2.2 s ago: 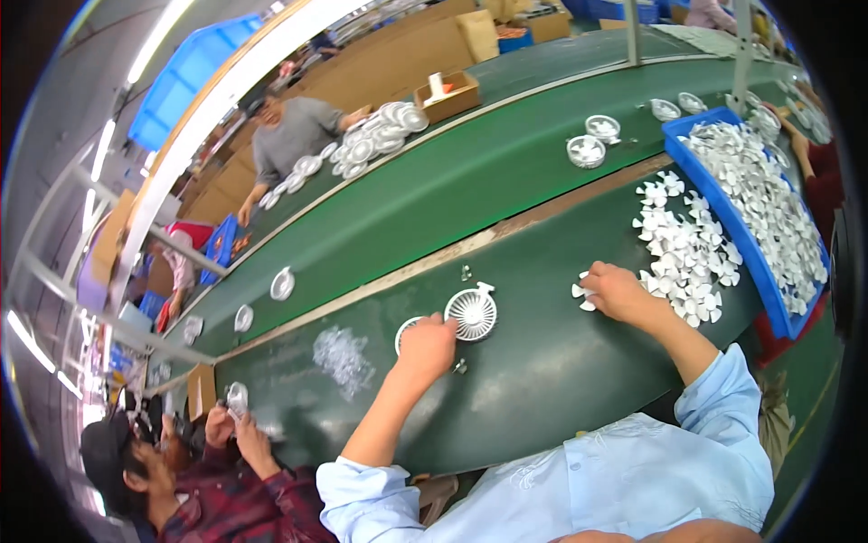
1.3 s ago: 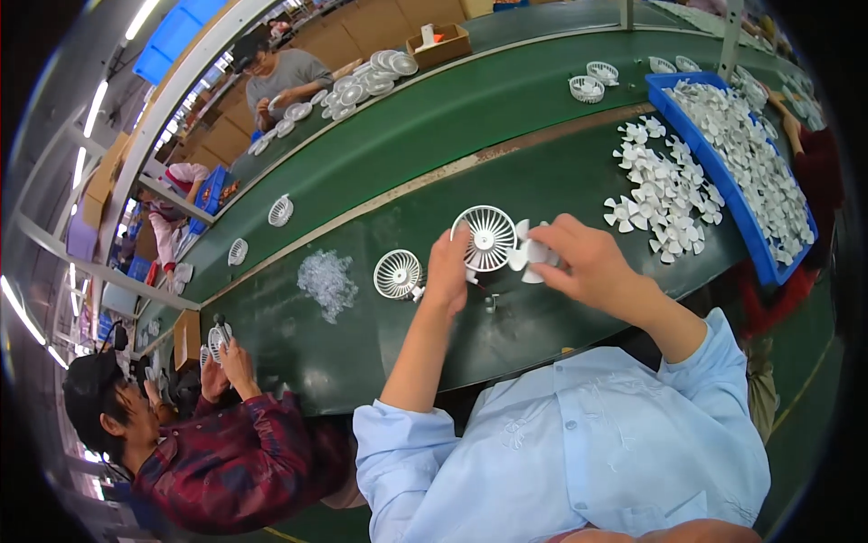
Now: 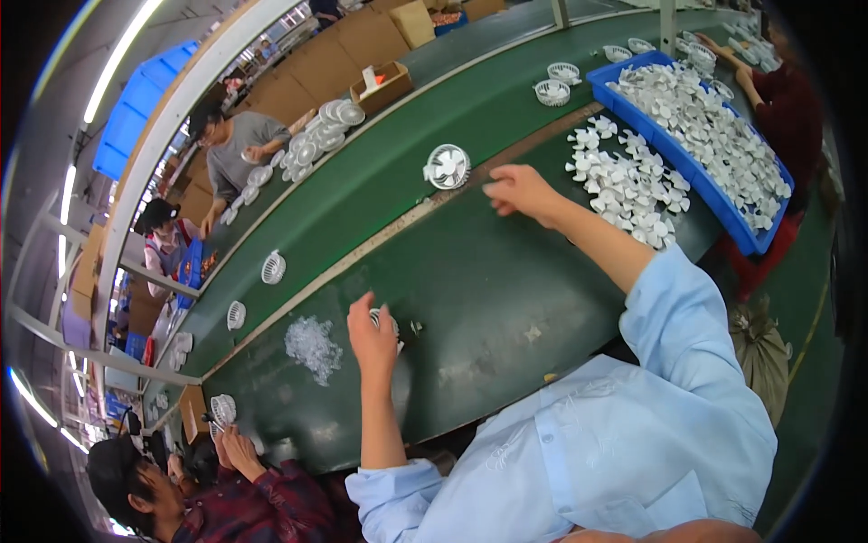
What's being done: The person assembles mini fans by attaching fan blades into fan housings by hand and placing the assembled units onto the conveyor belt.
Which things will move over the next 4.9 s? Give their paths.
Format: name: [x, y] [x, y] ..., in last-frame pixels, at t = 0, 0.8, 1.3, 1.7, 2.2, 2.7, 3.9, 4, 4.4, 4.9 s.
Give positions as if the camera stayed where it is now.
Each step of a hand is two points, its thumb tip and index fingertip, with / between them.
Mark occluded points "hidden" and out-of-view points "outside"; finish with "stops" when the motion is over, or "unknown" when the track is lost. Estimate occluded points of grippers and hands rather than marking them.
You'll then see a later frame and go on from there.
white round fan housing: [384, 329] [425, 295] [456, 289] [465, 290] [473, 306] [459, 275] [461, 124] stops
white round fan housing: [273, 267] [273, 267] [273, 267] [273, 267] [273, 267] [273, 267] [430, 245] [447, 274] [441, 296] [422, 290]
white plastic fan blade: hidden [531, 273] [518, 296] [500, 313] [476, 306] [459, 276] [461, 123] stops
white plastic fan blade: hidden hidden hidden hidden hidden hidden [527, 215] [526, 228] [521, 240] [509, 259]
left hand: [385, 310]/[371, 295] [403, 290]/[416, 289] [433, 287]/[451, 283] [435, 287]/[458, 282] [474, 309]/[465, 295] [457, 299]/[444, 280] [435, 269]/[427, 259] [449, 278]/[444, 269] [440, 290]/[436, 278] [438, 270]/[450, 269]
right hand: [489, 198]/[487, 192] [543, 239]/[536, 227] [528, 305]/[521, 292] [513, 326]/[506, 302] [497, 306]/[483, 277] [476, 277]/[483, 266] [557, 250]/[538, 229] [562, 261]/[541, 241] [536, 246]/[530, 241] [533, 260]/[532, 247]

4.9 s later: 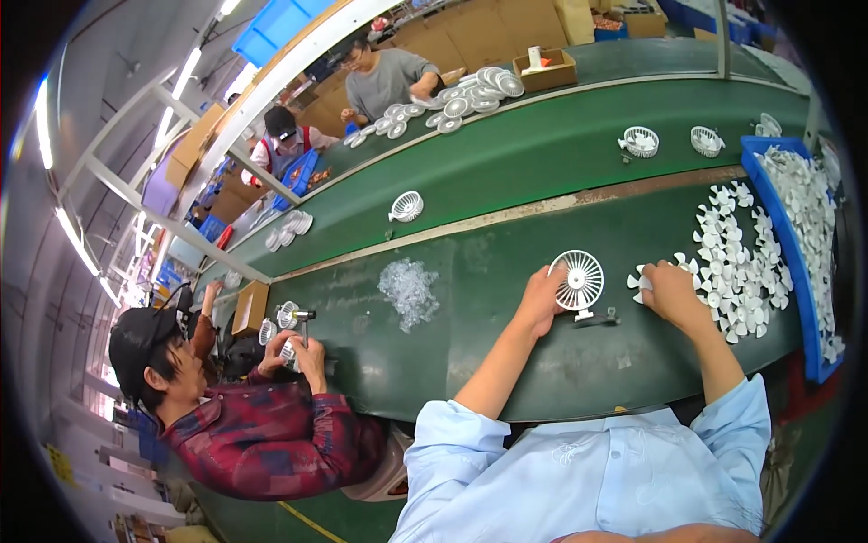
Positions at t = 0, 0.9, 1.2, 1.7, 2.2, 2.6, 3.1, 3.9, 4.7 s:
white round fan housing: [576, 280] [582, 285] [586, 294] [683, 135] stops
white round fan housing: [406, 206] [406, 206] [406, 206] [406, 206] [503, 183] [597, 274] [594, 290] [609, 290] [613, 310]
white plastic fan blade: [646, 284] [587, 283] [588, 291] [683, 134] stops
white plastic fan blade: hidden hidden hidden hidden hidden hidden [708, 227] [611, 289] [608, 307]
left hand: [566, 264]/[575, 268] [584, 281]/[586, 271] [583, 289]/[582, 281] [469, 218]/[451, 198] [484, 202]/[482, 185] [580, 273]/[577, 260] [563, 271]/[558, 273] [585, 283]/[596, 286] [595, 304]/[593, 292]
right hand: [649, 293]/[653, 281] [601, 286]/[604, 253] [592, 300]/[599, 288] [593, 271]/[595, 260] [667, 304]/[669, 289] [692, 262]/[694, 252] [701, 242]/[703, 233] [598, 305]/[600, 294] [601, 318]/[608, 296]

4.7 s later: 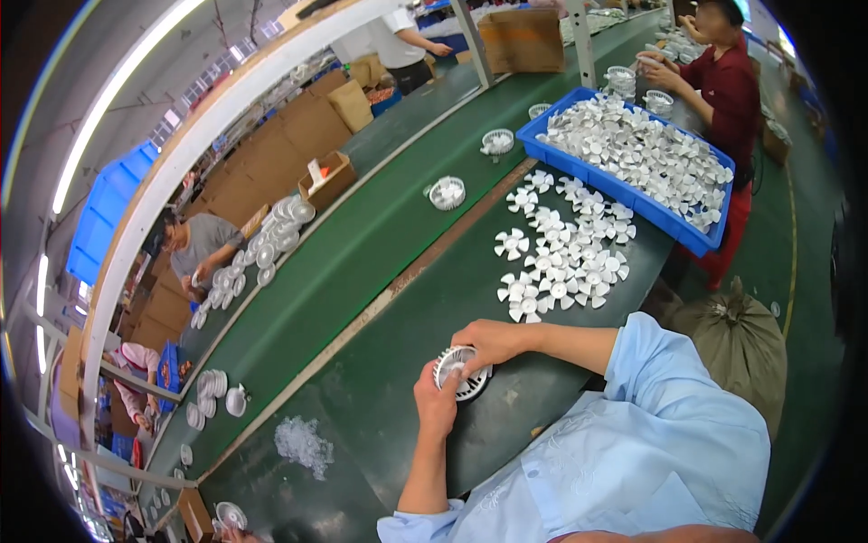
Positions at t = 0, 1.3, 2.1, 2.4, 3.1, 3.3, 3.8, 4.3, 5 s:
white round fan housing: [461, 372] [419, 211] stops
white round fan housing: [236, 400] [236, 400] [236, 400] [236, 400] [267, 356] [261, 339] [387, 364] [438, 368] [446, 366]
white plastic fan blade: [460, 369] [420, 210] stops
white plastic fan blade: hidden [480, 237] [355, 421] [334, 409] [267, 389] [269, 399] [464, 360] [483, 373] [450, 361]
left hand: [456, 367]/[450, 358] [438, 359]/[431, 351] [442, 357]/[435, 349] [409, 348]/[396, 333] [284, 356]/[262, 348] [264, 335]/[268, 332] [383, 367]/[390, 352] [419, 366]/[426, 357] [435, 369]/[431, 358]
right hand: [467, 376]/[464, 353] [502, 235]/[502, 229] [477, 368]/[464, 357] [474, 361]/[463, 352] [477, 362]/[464, 352] [474, 362]/[462, 354] [475, 371]/[464, 364] [476, 385]/[472, 366] [449, 369]/[441, 341]

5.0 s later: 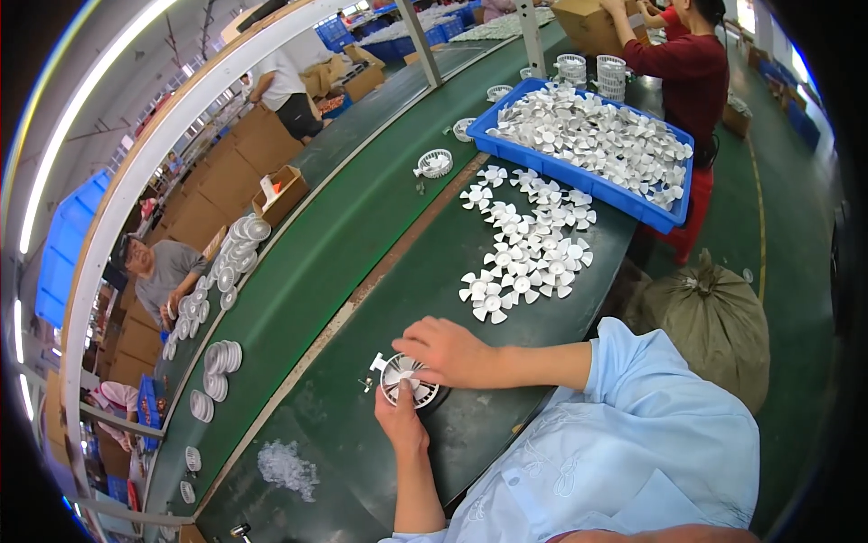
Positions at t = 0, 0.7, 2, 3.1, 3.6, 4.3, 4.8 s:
white round fan housing: [410, 379] [394, 353] [259, 290] stops
white plastic fan blade: [410, 376] [392, 353] [259, 290] stops
white plastic fan blade: hidden hidden [458, 314] [413, 368] stops
left hand: [404, 381]/[399, 370] [393, 378]/[385, 370] [425, 368]/[417, 361] outside outside outside unknown
right hand: [418, 379]/[405, 352] [402, 345]/[411, 340] [469, 323]/[448, 300] [419, 379]/[402, 355] stops

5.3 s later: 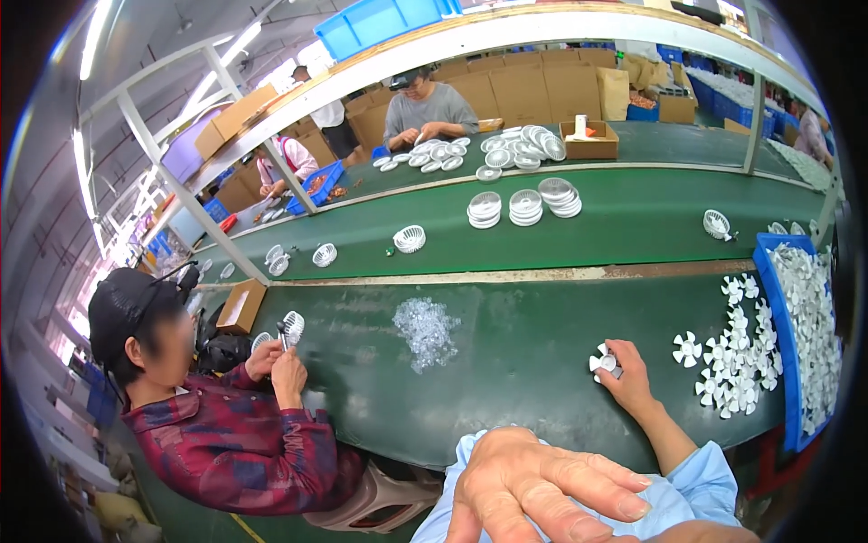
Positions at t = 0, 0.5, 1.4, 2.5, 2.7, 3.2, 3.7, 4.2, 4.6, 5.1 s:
white round fan housing: [408, 239] [408, 239] [408, 239] [408, 239] [408, 239] [408, 239] [408, 239] [408, 239] [515, 228] [600, 326]
white plastic fan blade: [605, 362] [604, 362] [606, 362] [605, 362] [605, 362] [603, 362] [605, 361] [620, 356] [638, 354] [643, 352]
left hand: outside [446, 542]/outside [462, 536]/outside [405, 310]/[461, 356] [406, 310]/[461, 350] [393, 376]/[437, 344] [385, 370]/[429, 298] [562, 224]/[524, 185] [513, 253]/[512, 243] [584, 319]/[581, 304]
right hand: [601, 372]/[610, 345] [601, 371]/[609, 344] [603, 372]/[610, 345] [604, 370]/[609, 345] [604, 371]/[609, 344] [601, 373]/[607, 345] [601, 371]/[607, 342] [608, 378]/[615, 347] [624, 383]/[629, 360] [630, 374]/[640, 356]

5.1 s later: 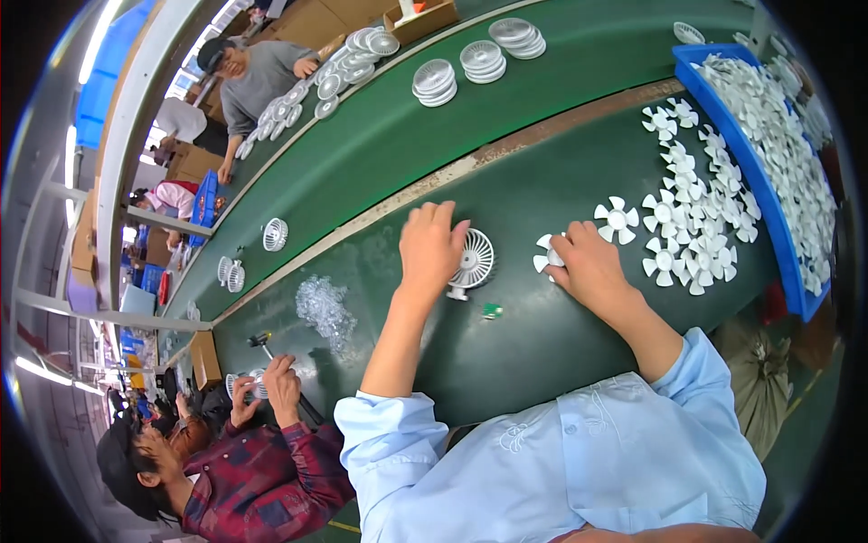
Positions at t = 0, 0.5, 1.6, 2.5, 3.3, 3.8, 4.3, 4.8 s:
white round fan housing: [467, 258] [476, 284] [459, 281] [517, 95] stops
white round fan housing: [275, 235] [275, 235] [275, 235] [275, 235] [455, 251] [455, 264] [453, 269] [466, 247]
white plastic fan blade: [552, 257] [556, 255] [456, 278] [514, 96] stops
white plastic fan blade: [617, 220] [617, 220] [617, 220] [617, 220] [564, 264] [585, 289] [569, 297] [581, 248]
left hand: [472, 231]/[460, 214] [462, 245]/[459, 238] [471, 258]/[474, 248] [364, 203]/[337, 179] [463, 240]/[458, 231] [442, 245]/[447, 237] [441, 252]/[443, 243] [446, 233]/[461, 234]
right hand: [556, 271]/[560, 248] [568, 243]/[563, 244] [486, 283]/[470, 255] [589, 202]/[586, 173] [572, 285]/[565, 260] [593, 266]/[592, 248] [581, 304]/[574, 286] [584, 267]/[580, 240]

